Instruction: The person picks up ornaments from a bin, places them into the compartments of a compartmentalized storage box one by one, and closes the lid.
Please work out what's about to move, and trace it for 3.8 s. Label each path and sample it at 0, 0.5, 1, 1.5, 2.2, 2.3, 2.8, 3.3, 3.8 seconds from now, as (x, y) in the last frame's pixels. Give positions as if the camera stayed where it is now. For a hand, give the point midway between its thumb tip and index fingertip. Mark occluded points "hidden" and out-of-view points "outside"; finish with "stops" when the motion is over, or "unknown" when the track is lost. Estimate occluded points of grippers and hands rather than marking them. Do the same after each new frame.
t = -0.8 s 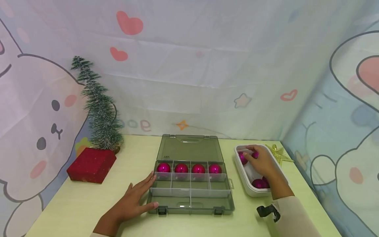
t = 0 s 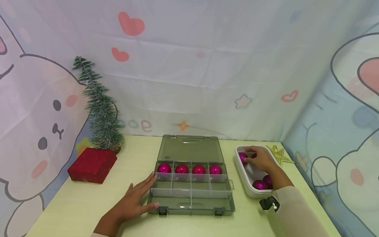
purple ball ornament: (243, 159) (244, 158) (244, 158) (248, 155) (238, 153) (235, 153) (223, 156) (207, 157) (193, 161)
right hand: (240, 153) (238, 155) (239, 156) (245, 152) (236, 150) (233, 150) (222, 153) (207, 155) (192, 157)

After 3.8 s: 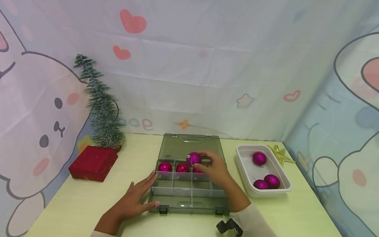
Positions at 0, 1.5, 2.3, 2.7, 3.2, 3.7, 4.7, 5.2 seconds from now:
purple ball ornament: (194, 160) (168, 173) (165, 176) (164, 178) (164, 181) stops
right hand: (193, 157) (169, 170) (167, 172) (165, 174) (164, 175) (171, 172) (208, 158) (227, 155)

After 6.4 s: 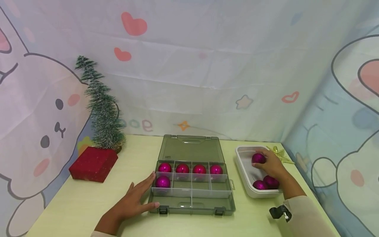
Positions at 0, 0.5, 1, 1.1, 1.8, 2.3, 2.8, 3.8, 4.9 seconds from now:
purple ball ornament: (258, 159) (257, 160) (255, 164) (255, 164) (255, 160) (255, 156) (247, 155) (215, 160) (185, 175)
right hand: (248, 155) (249, 158) (248, 160) (248, 161) (249, 156) (251, 151) (244, 151) (214, 156) (185, 171)

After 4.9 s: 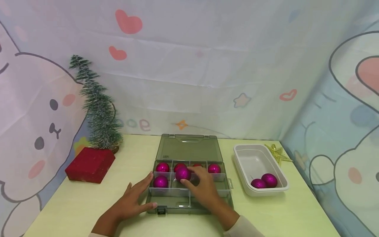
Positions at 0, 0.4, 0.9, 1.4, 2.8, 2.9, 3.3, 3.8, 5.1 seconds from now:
purple ball ornament: (183, 174) (181, 178) (181, 181) stops
right hand: (183, 171) (181, 174) (181, 176) (181, 176) (228, 166) (233, 164) (249, 163) (263, 167) (263, 173)

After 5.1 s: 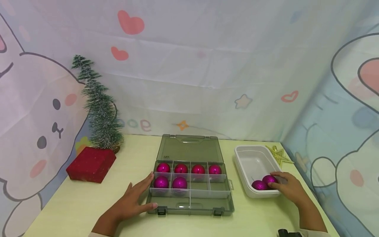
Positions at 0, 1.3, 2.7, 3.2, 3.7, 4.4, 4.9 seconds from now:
purple ball ornament: (270, 181) (272, 171) (249, 156) (234, 159) (217, 167) (204, 176) (201, 179)
right hand: (264, 175) (267, 165) (245, 152) (230, 157) (213, 164) (201, 173) (200, 177)

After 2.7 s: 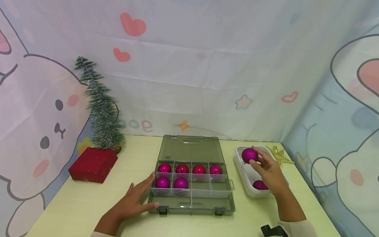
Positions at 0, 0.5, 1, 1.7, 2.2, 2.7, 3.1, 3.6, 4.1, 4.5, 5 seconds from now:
purple ball ornament: (249, 156) (235, 159) (218, 167) (205, 176) (203, 179) (201, 183) stops
right hand: (246, 152) (231, 157) (214, 164) (202, 173) (201, 177) (200, 178) (201, 177) (215, 170) (234, 165) (244, 165) (251, 171)

